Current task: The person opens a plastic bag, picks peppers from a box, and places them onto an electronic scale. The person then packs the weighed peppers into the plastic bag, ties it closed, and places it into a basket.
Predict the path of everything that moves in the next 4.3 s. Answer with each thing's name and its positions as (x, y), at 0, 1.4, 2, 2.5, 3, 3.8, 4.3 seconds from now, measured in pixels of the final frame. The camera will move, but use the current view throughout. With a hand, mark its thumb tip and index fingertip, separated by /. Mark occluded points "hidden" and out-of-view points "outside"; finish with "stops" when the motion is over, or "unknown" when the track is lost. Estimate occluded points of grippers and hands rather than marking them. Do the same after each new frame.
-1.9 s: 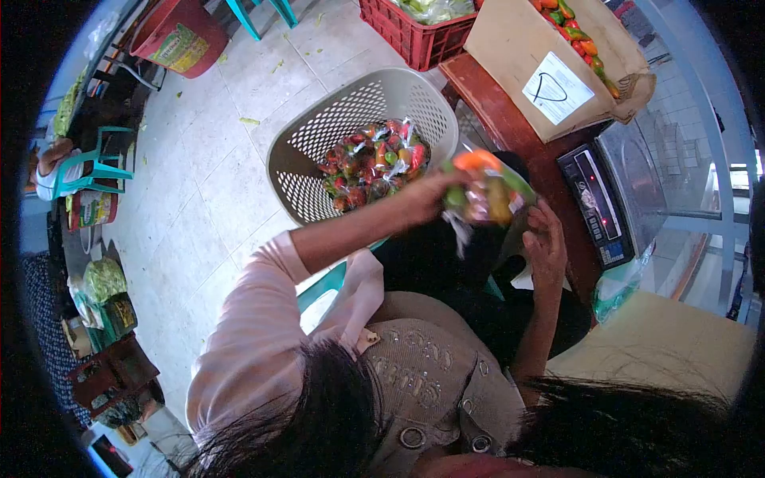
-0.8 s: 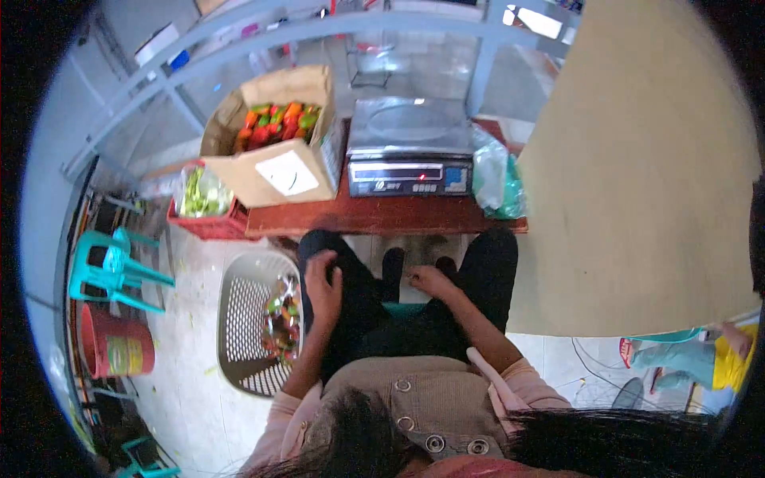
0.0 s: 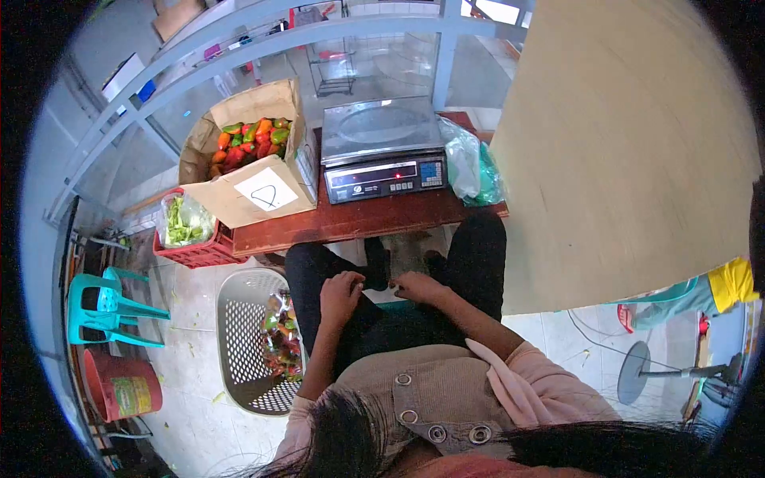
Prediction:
empty clear plastic bag: hidden hidden hidden (469, 164) (469, 160) (471, 130) (394, 156)
left hand: (361, 285)/(360, 280) (374, 280)/(373, 276) (394, 257)/(396, 251) (466, 189)/(469, 168) (464, 185)/(463, 174) (459, 189)/(465, 195) (404, 158)/(424, 162)
right hand: (398, 294)/(393, 286) (465, 168)/(469, 169) (467, 168)/(470, 170) (475, 166)/(478, 168) (479, 146)/(484, 160) (506, 122)/(502, 114) (402, 241)/(402, 245)

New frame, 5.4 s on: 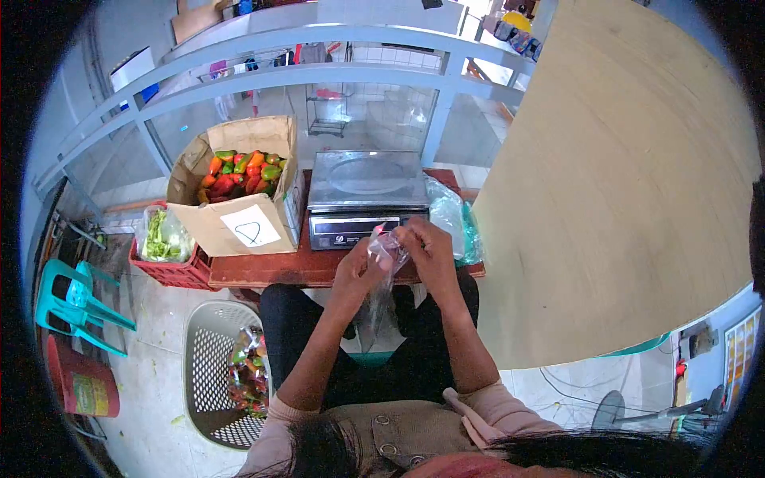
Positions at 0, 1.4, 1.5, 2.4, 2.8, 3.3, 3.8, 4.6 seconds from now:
empty clear plastic bag: (381, 272) (352, 240) (358, 239) (389, 267) (385, 262) (385, 260) (373, 254) (384, 263)
left hand: (387, 257)/(386, 243) (281, 241)/(290, 237) (285, 241)/(293, 235) (381, 258)/(378, 258) (372, 253)/(370, 252) (369, 253)/(369, 251) (358, 252)/(358, 249) (372, 259)/(372, 254)
right hand: (401, 231)/(407, 237) (434, 241)/(430, 250) (440, 237)/(433, 244) (406, 256)/(404, 260) (402, 256)/(405, 268) (403, 254)/(404, 266) (397, 262)/(395, 273) (401, 258)/(395, 271)

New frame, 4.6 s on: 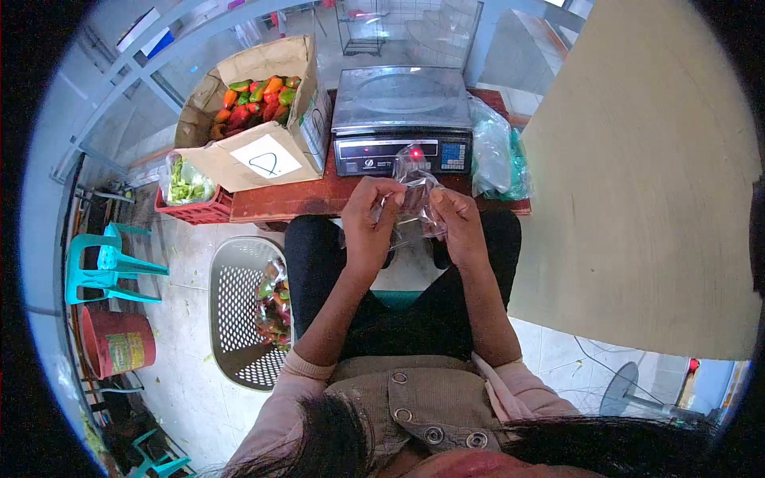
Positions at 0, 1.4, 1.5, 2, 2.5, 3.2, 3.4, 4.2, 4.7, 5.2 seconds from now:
empty clear plastic bag: (412, 201) (414, 235) (414, 233) (415, 233) (414, 256) (398, 269) (393, 244) (408, 264) (409, 241) (399, 224)
left hand: (397, 196)/(397, 190) (399, 183)/(401, 195) (401, 185)/(402, 198) (414, 197)/(413, 199) (416, 226)/(423, 220) (406, 238)/(417, 241) (370, 208)/(389, 209) (355, 212)/(374, 213) (382, 244)/(398, 243) (360, 201)/(365, 215)
right hand: (433, 196)/(426, 211) (431, 193)/(432, 203) (430, 197)/(431, 206) (430, 195)/(421, 213) (462, 183)/(452, 195) (468, 176)/(458, 190) (446, 185)/(436, 199) (422, 212)/(413, 218) (444, 190)/(433, 199) (455, 203)/(444, 217)

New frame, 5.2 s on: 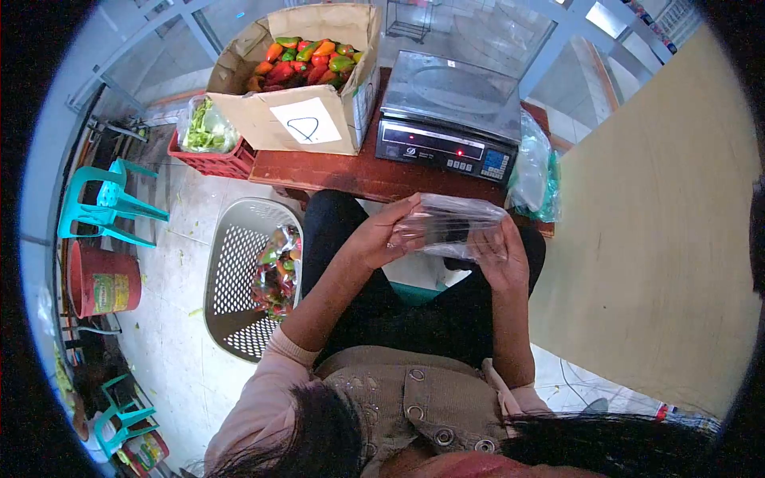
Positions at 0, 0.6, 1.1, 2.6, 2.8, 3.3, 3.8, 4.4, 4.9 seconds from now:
handful of small orange-green peppers: hidden hidden hidden hidden hidden (282, 30) (443, 87) (441, 98) (441, 98)
left hand: (416, 194)/(419, 210) (443, 221)/(445, 212) (451, 225)/(458, 222) (455, 221)/(468, 221) (457, 225)/(469, 224) (462, 227)/(471, 226) (459, 232)/(471, 230) (463, 225)/(470, 219) (460, 224)/(469, 220)
right hand: (511, 219)/(497, 230) (422, 251)/(427, 243) (329, 47)/(337, 46) (301, 109)/(295, 106) (293, 114)/(292, 110) (270, 28)/(279, 26) (430, 82)/(442, 83) (417, 44)/(425, 34) (327, 82)/(306, 79)

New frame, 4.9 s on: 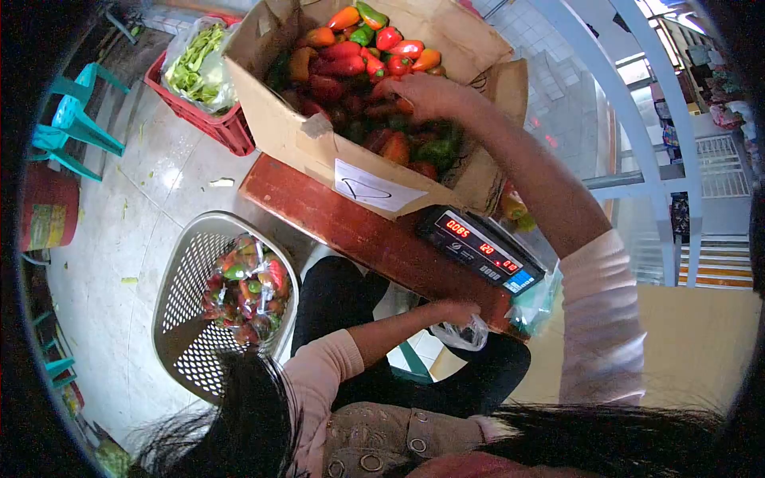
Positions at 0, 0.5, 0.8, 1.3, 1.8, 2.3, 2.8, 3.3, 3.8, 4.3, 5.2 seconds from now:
empty clear plastic bag: (461, 333) (460, 337) (460, 332) (459, 333) (458, 334) (427, 338) (418, 364) stops
pair of green and orange peppers: hidden hidden hidden (559, 74) (547, 209) stops
left hand: (465, 325)/(472, 320) (465, 324)/(472, 321) (465, 321)/(471, 316) (466, 323)/(471, 320) (465, 326)/(474, 318) (434, 333)/(442, 323) (409, 360)/(412, 345) (404, 356)/(408, 342) (400, 353)/(405, 341) (402, 358)/(408, 345) (403, 360)/(408, 346)
right hand: (407, 115)/(379, 92) (409, 114)/(397, 98) (407, 120)/(403, 99) (570, 86)/(553, 61) (541, 211)/(553, 210) (509, 336)/(512, 328) (444, 357)/(446, 346) (450, 358)/(452, 348) (444, 350)/(446, 340) stops

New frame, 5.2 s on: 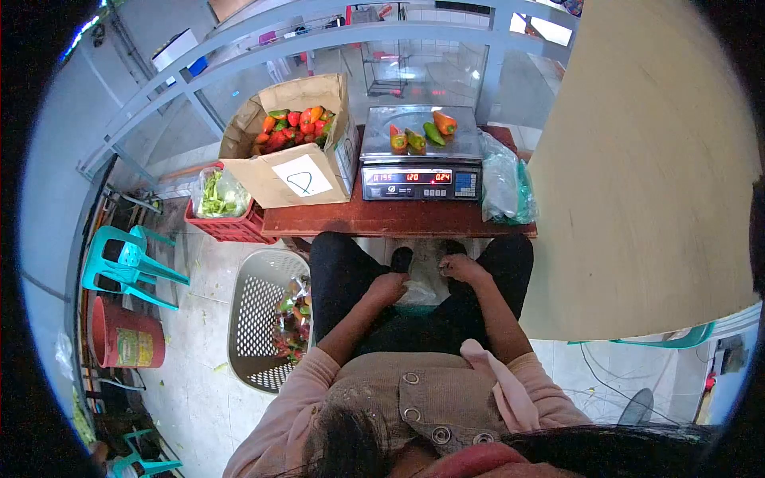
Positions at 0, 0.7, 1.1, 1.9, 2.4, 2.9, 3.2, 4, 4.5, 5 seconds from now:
empty clear plastic bag: (417, 290) (416, 294) (419, 292) (423, 290) (425, 288) (422, 279) (413, 277) (408, 261) (411, 266) (411, 259)
left hand: (403, 290)/(406, 279) (404, 288)/(405, 281) (403, 289)/(405, 282) (406, 287)/(412, 279) (415, 287)/(421, 274) (416, 277)/(414, 270) (395, 262)/(394, 256) (393, 255)/(397, 249) (395, 267)/(395, 257) (382, 261)/(384, 253)
right hand: (442, 273)/(443, 264) (442, 274)/(442, 264) (443, 278)/(443, 268) (442, 286)/(438, 274) (426, 282)/(420, 266) (431, 264)/(428, 257) (428, 279)/(425, 270) (429, 263)/(427, 252) (436, 261)/(432, 254) (438, 253)/(436, 245)

